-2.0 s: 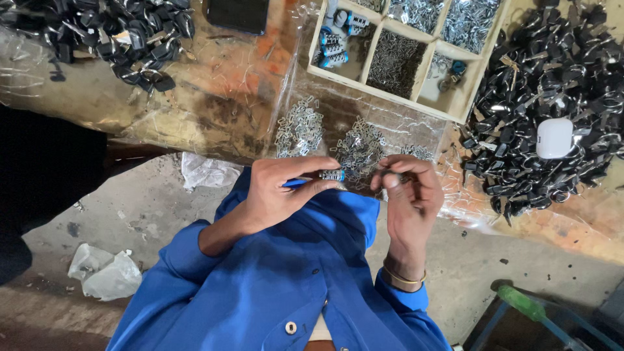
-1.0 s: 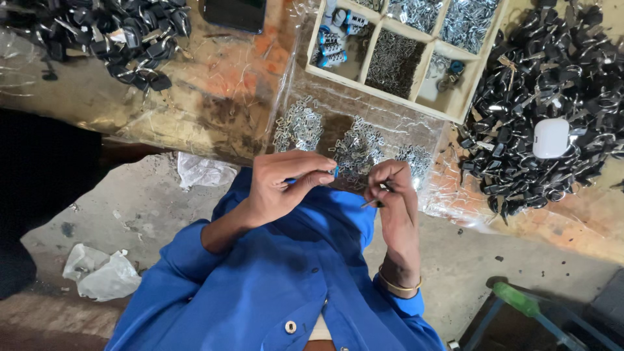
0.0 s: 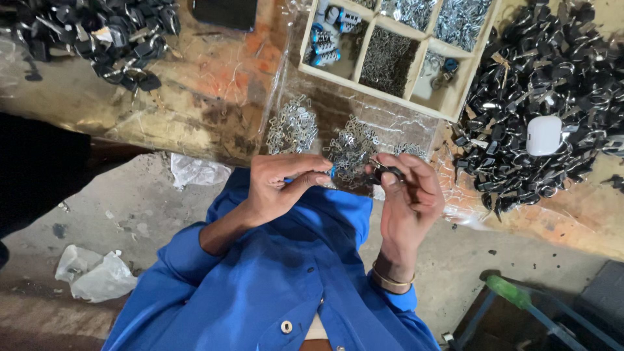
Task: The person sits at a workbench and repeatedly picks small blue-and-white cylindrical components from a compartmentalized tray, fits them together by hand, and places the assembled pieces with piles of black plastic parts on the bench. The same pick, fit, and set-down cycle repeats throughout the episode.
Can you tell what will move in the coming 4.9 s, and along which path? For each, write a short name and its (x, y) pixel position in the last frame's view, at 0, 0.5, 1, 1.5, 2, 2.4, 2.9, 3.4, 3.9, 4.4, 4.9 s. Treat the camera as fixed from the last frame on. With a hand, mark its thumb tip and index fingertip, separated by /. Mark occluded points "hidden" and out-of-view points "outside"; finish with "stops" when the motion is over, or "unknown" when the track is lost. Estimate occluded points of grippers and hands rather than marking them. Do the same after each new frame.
blue-capped lock cylinder: (329, 173) (331, 178) (334, 181) (340, 228) hidden hidden hidden hidden hidden hidden hidden
black-headed keys on a ring: (386, 174) (371, 179) (369, 183) hidden hidden hidden hidden hidden hidden hidden hidden
black-headed keys on a ring: hidden hidden hidden hidden hidden (473, 152) (449, 143) (415, 124) (406, 124) stops
blue-capped lock cylinder: hidden hidden hidden hidden hidden hidden hidden (374, 28) (386, 57) (386, 51) (383, 55)
left hand: (323, 176)/(325, 164) (325, 178)/(327, 166) (330, 185)/(331, 176) (319, 224)/(327, 195) (322, 215)/(331, 193) (325, 121)/(328, 100) (323, 48)/(322, 45) (387, 37)/(387, 18) (380, 64)/(388, 45) (379, 60)/(380, 42) (375, 66)/(377, 46)
right hand: (386, 177)/(402, 159) (365, 184)/(381, 167) (356, 185)/(368, 172) (364, 227)/(361, 224) (467, 128)/(478, 107) (464, 150)/(473, 146) (456, 142)/(462, 153) (407, 135)/(426, 120) (393, 82)/(403, 75) (396, 71)/(401, 54) (403, 57)/(409, 53)

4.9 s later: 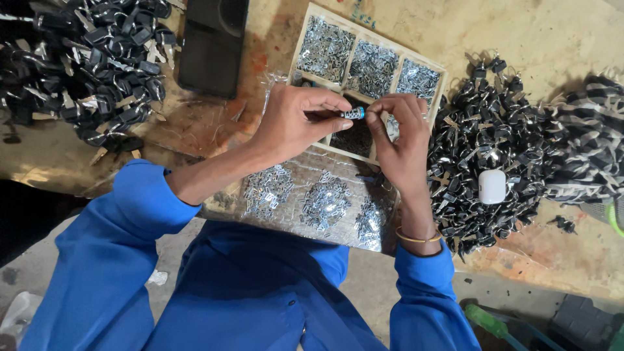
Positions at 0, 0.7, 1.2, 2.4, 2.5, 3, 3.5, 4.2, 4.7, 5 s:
blue-capped lock cylinder: (353, 114) (349, 119) (349, 121) (348, 125) (348, 125) (355, 118) (353, 126) stops
left hand: (346, 123)/(347, 106) (349, 128)/(349, 111) (349, 132)/(347, 114) (348, 133)/(345, 117) (349, 132)/(348, 117) (347, 126)/(349, 110) (348, 132)/(350, 117) (345, 130)/(346, 120) stops
right hand: (370, 115)/(376, 112) (362, 123)/(364, 115) (364, 126)/(361, 117) (355, 127)/(355, 119) (359, 129)/(355, 121) (365, 124)/(370, 119) (363, 121)/(362, 115) (355, 126)/(355, 115) stops

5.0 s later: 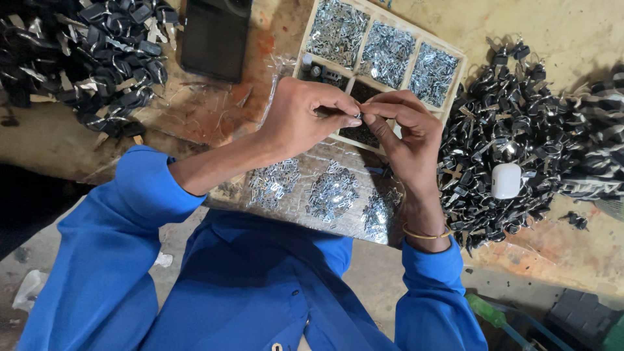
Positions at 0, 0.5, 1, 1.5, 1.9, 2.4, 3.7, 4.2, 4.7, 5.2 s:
blue-capped lock cylinder: (358, 115) (367, 113) (360, 114) (365, 110) (364, 109) (363, 110) (359, 114) (364, 104) (354, 116) (269, 178)
left hand: (355, 121)/(354, 110) (356, 118)/(356, 107) (356, 118)/(357, 107) (356, 115)/(354, 104) (356, 115)/(354, 104) (356, 117)/(356, 105) (354, 115)/(358, 105) (356, 107)/(355, 99) (343, 122)/(336, 112) (262, 186)/(255, 177)
right hand: (363, 119)/(365, 106) (386, 108)/(387, 99) (369, 115)/(364, 103) (369, 120)/(376, 110) (381, 109)/(384, 106) (377, 109)/(381, 105) (374, 120)/(369, 105) (422, 119)/(432, 110) (342, 200)/(358, 205) (285, 217)/(295, 198)

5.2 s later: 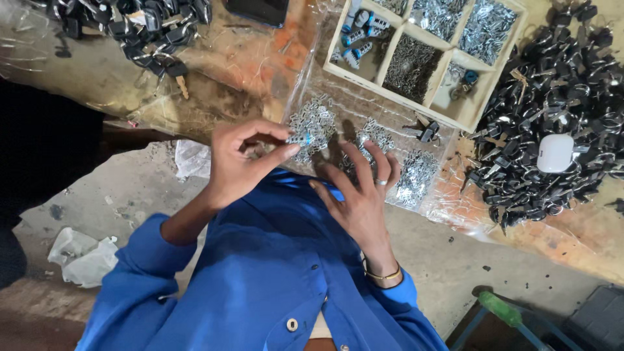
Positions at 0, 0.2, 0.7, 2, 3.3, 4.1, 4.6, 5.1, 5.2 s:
blue-capped lock cylinder: (300, 139) (295, 159) (332, 180) (327, 176) (318, 175) (333, 179) (308, 167) stops
left hand: (293, 147)/(286, 138) (287, 167)/(283, 153) (326, 189)/(323, 176) (320, 184)/(316, 174) (312, 183)/(309, 174) (321, 189)/(323, 177) (302, 177)/(297, 166) (306, 178)/(300, 167) (307, 179)/(301, 168)
right hand: (312, 182)/(324, 163) (326, 192)/(325, 176) (347, 188)/(351, 182) (358, 176)/(361, 167) (334, 196)/(335, 188) (337, 190)/(351, 170) (322, 177)/(336, 154) (326, 189)/(330, 168) (330, 193)/(328, 181)

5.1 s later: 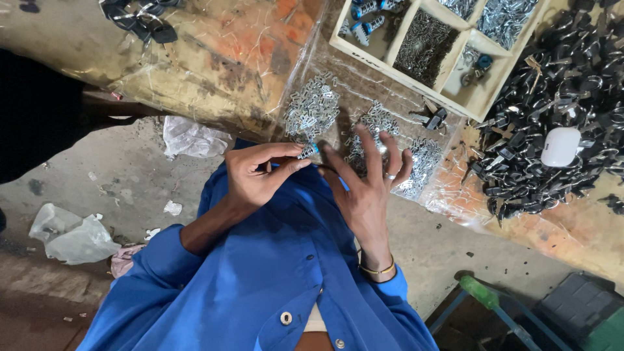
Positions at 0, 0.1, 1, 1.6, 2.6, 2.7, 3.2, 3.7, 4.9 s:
blue-capped lock cylinder: (307, 152) (310, 153) (335, 188) (317, 169) (335, 180) (335, 183) (333, 186) (331, 169) (343, 183)
left hand: (303, 162)/(297, 150) (303, 163)/(298, 151) (325, 194)/(326, 186) (311, 179)/(305, 166) (316, 188)/(325, 181) (317, 190)/(326, 184) (327, 195)/(324, 182) (327, 180)/(321, 166) (339, 187)/(345, 175)
right hand: (323, 174)/(329, 153) (327, 178)/(326, 166) (347, 195)/(354, 186) (362, 192)/(385, 178) (333, 195)/(341, 189) (335, 199)/(341, 194) (348, 199)/(357, 186) (344, 186)/(348, 183) (413, 131)/(430, 117)

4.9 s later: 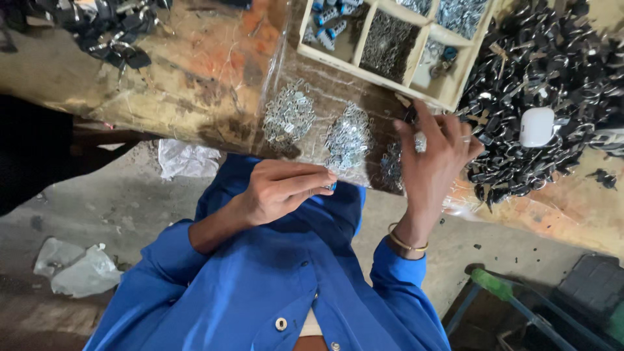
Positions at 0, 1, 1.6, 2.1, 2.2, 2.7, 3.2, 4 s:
blue-capped lock cylinder: (330, 185) (311, 199) hidden hidden hidden hidden hidden hidden
black-headed keys on a ring: hidden hidden (466, 121) (497, 157) (483, 146) (450, 145) (456, 141) (400, 116)
blue-capped lock cylinder: hidden hidden hidden hidden (349, 10) (359, 37) (367, 45) (379, 39)
left hand: (327, 190)/(330, 177) (307, 199)/(308, 182) (307, 133)/(308, 119) (319, 42)/(320, 42) (322, 38)/(324, 38) (357, 50)/(352, 38) (370, 56)/(370, 40) (384, 51)/(397, 30)
right hand: (395, 128)/(410, 112) (334, 207)/(332, 199) (463, 127)/(470, 102) (492, 140)/(497, 136) (499, 139)/(499, 133) (467, 116)/(474, 128) (443, 125)/(457, 116) (395, 121)/(410, 115)

